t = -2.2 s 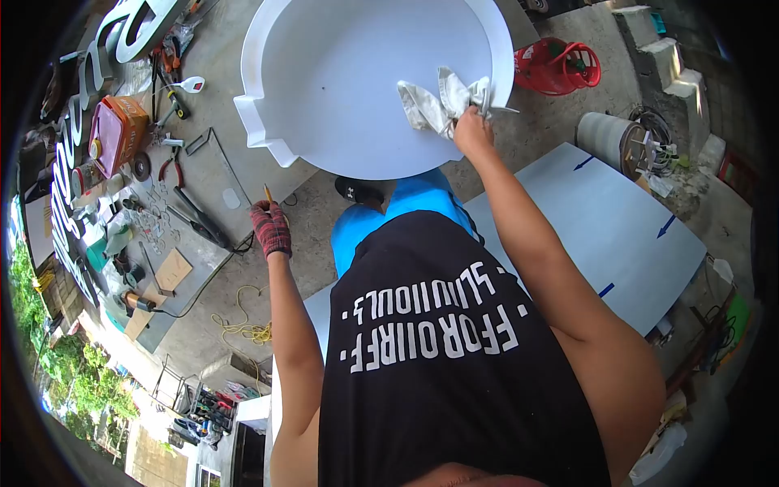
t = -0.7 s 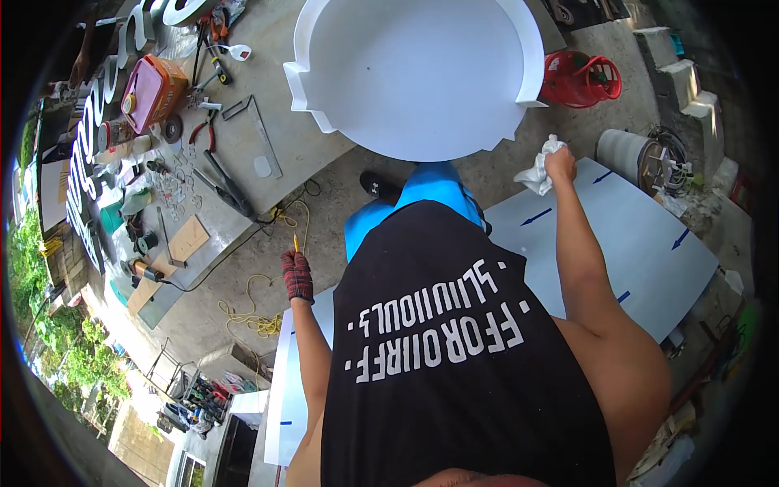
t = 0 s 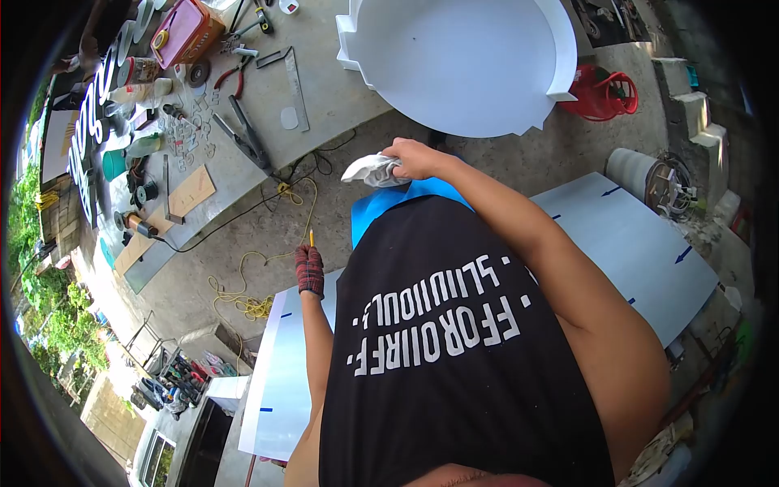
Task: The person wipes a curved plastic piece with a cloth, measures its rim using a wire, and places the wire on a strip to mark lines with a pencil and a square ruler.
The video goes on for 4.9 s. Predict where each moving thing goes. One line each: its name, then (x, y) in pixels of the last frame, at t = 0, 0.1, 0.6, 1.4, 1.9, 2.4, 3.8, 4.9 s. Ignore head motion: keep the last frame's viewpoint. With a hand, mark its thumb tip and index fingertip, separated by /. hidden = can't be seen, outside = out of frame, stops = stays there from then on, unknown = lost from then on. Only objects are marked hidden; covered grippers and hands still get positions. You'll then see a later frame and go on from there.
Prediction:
white cloth rag: (371, 170) (394, 164) (484, 102) (543, 112) (564, 116) (570, 141) (492, 192) (329, 71)
yellow pencil: (312, 239) (311, 241) (324, 245) (405, 229) (414, 254) (410, 256) (412, 115) (372, 277)
left hand: (312, 245)/(314, 250) (313, 248)/(315, 253) (325, 251)/(327, 255) (406, 238)/(405, 241) (415, 258)/(415, 264) (413, 264)/(412, 267) (409, 126)/(406, 124) (372, 281)/(377, 281)
right hand: (396, 173)/(379, 162) (418, 159)/(404, 142) (502, 120)/(495, 99) (550, 120)/(547, 103) (566, 126)/(569, 111) (574, 137)/(575, 128) (508, 202)/(508, 195) (347, 89)/(330, 74)

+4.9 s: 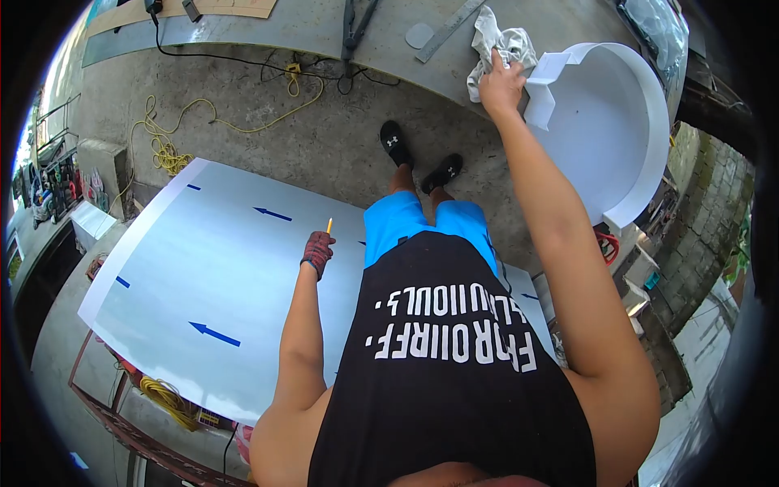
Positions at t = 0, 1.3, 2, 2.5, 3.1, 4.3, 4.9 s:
white cloth rag: (498, 49) (387, 99) (536, 197) (588, 100) (500, 140) (550, 249) (510, 256)
yellow pencil: (329, 226) (331, 217) (380, 205) (372, 271) (389, 291) (394, 266) (429, 218)
left hand: (328, 232)/(330, 234) (329, 222)/(329, 225) (373, 210)/(368, 215) (368, 278)/(364, 280) (384, 293)/(378, 294) (388, 269)/(380, 269) (421, 227)/(415, 220)
right hand: (492, 76)/(494, 51) (414, 130)/(401, 121) (562, 229)/(565, 227) (635, 138)/(640, 127) (552, 195)/(542, 194) (570, 270)/(572, 270) (532, 286)/(536, 278)

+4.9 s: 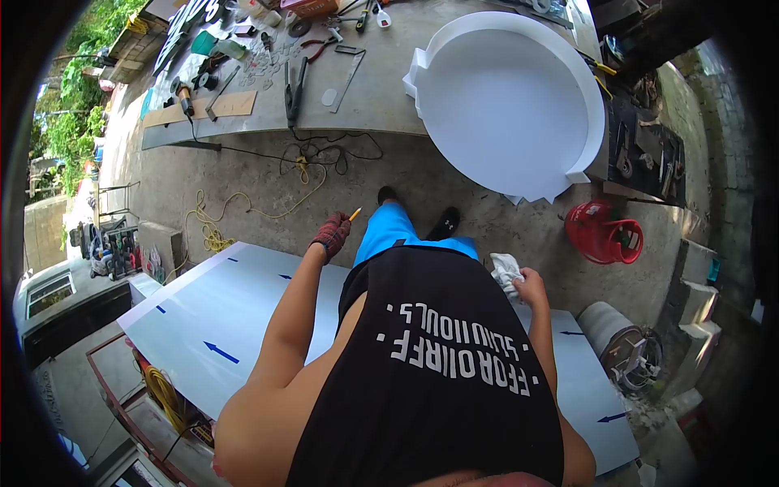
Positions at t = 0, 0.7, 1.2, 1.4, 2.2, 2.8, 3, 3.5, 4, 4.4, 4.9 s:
white cloth rag: (505, 273) (377, 58) stops
yellow pencil: (354, 214) (294, 217) (261, 121) (261, 105) stops
left hand: (349, 223)/(348, 221) (296, 225)/(296, 218) (264, 128)/(259, 118) (263, 103)/(263, 103) (303, 128)/(298, 113) (323, 158)/(321, 155) (368, 175)/(368, 167) (345, 184)/(343, 178) (361, 190)/(361, 184) (366, 201)/(366, 196) (391, 199)/(394, 190)
right hand: (514, 281)/(519, 273) (355, 63)/(368, 43) (400, 202)/(408, 197) (448, 224)/(453, 221) (428, 221)/(435, 220) (535, 225)/(547, 221) (556, 210)/(565, 205) (564, 191)/(572, 184) (555, 192)/(560, 183) (541, 199)/(552, 187) (535, 215)/(540, 198)

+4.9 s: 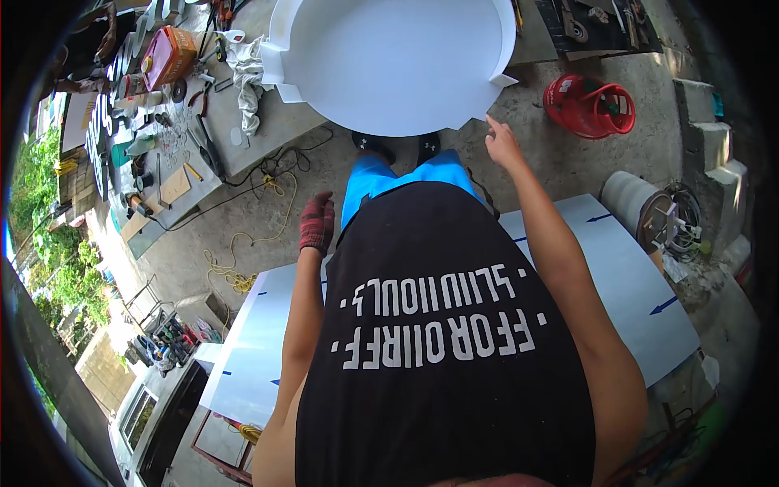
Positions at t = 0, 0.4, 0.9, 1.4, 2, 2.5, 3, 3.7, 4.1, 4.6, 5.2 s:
left hand: (330, 204)/(328, 194) (565, 339)/(608, 344) (571, 317)/(607, 302) (523, 273)/(547, 247) (332, 190)/(330, 189) (335, 194)/(336, 188) (331, 214)/(331, 213) (336, 208)/(335, 205) (333, 211)/(332, 209) (316, 242)/(318, 239) (279, 284)/(283, 281)
right hand: (488, 137)/(487, 115) (497, 155)/(492, 144) (501, 185)/(496, 177) (499, 168)/(493, 160) (496, 178)/(491, 171) (487, 166)/(481, 159) (495, 164)/(490, 156) (495, 158)/(490, 151) (489, 154)/(483, 148) (456, 166)/(451, 162) (325, 202)/(324, 196)

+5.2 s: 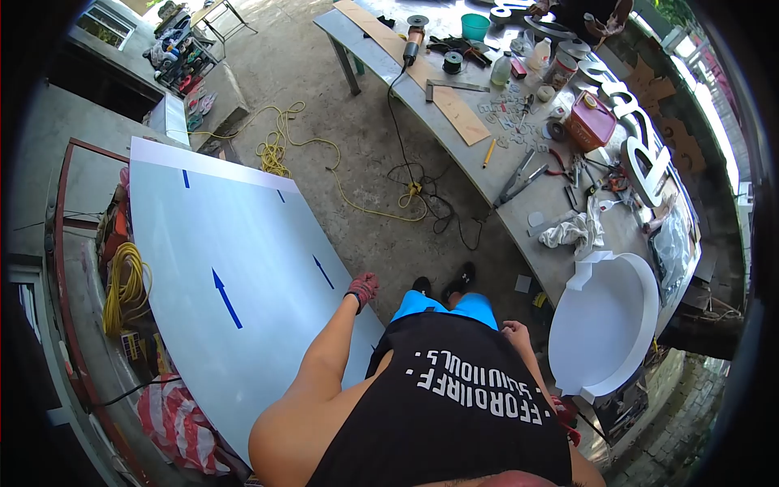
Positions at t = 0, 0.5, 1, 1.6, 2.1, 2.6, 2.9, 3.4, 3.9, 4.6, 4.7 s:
green spool of black wire: (453, 62) (453, 62) (453, 62) (453, 62) (453, 62) (453, 62) (455, 66) (434, 61) (372, 189) (428, 254) (430, 250)
left hand: (377, 276)/(376, 275) (371, 261)/(367, 259) (355, 217)/(355, 218) (358, 138)/(358, 142) (405, 91)/(404, 83) (461, 59)/(465, 43) (457, 71)/(465, 60) (429, 61)/(448, 57) (357, 181)/(397, 186) (460, 236)/(454, 263) (464, 246)/(456, 269)
right hand: (505, 328)/(503, 322) (499, 244)/(495, 240) (478, 233)/(479, 230) (451, 250)/(452, 248) (445, 249)/(445, 246) (370, 218)/(373, 221) (347, 209)/(350, 215) (403, 166)/(408, 167) (400, 223)/(405, 213) (356, 387)/(363, 399) (361, 403)/(366, 410)

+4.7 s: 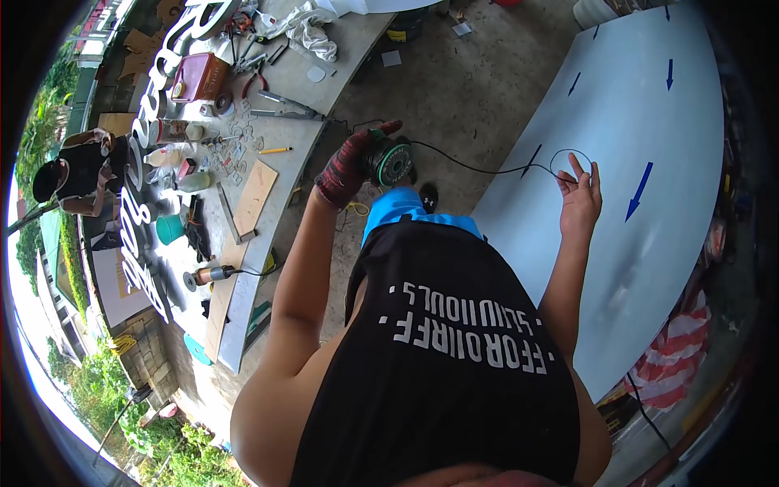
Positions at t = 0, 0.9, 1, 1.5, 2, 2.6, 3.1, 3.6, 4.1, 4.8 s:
green spool of black wire: (389, 163) (341, 62) (345, 48) (369, 12) outside (363, 1) outside outside outside outside
left hand: (365, 129)/(396, 126) (341, 55)/(348, 59) (340, 50)/(347, 55) (359, 33)/(347, 33) (357, 23)/(338, 21) (358, 14)/outside outside outside outside outside
right hand: (589, 171)/(593, 162) (657, 70)/(660, 79) (662, 65)/(665, 73) (688, 44)/(686, 46) outside outside unknown

